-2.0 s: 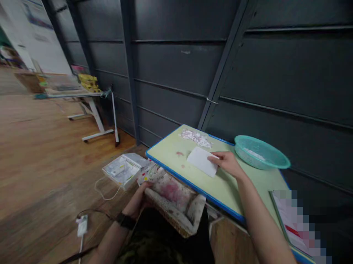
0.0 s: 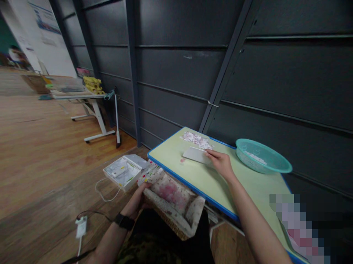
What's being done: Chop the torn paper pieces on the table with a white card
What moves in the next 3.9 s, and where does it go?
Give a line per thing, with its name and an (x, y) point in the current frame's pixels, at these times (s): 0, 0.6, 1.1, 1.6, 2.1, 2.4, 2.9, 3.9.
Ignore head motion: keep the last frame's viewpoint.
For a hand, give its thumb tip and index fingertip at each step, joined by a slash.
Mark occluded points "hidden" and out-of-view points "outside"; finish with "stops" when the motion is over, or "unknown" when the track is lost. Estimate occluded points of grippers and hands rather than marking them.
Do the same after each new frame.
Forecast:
white card: (197, 155) (195, 158) (199, 163) (197, 167) (201, 161) (199, 170) (203, 159) (191, 168)
small bunch of pink paper scraps: (183, 159) (182, 160) (183, 160) (183, 160) (183, 160) (183, 160) (183, 160) (174, 171)
right hand: (205, 154)/(202, 151) (203, 156)/(200, 154) (206, 158)/(203, 156) (205, 159)/(202, 159) (209, 156)/(207, 154) (205, 162)/(203, 161) (210, 155)/(209, 153) (199, 162)/(196, 161)

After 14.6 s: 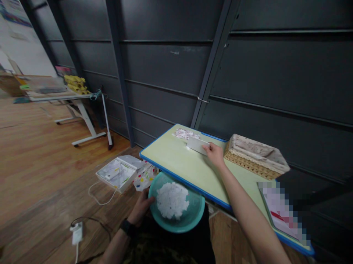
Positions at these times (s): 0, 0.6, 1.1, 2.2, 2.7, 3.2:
white card: (197, 146) (199, 147) (200, 148) (201, 148) (205, 146) (202, 147)

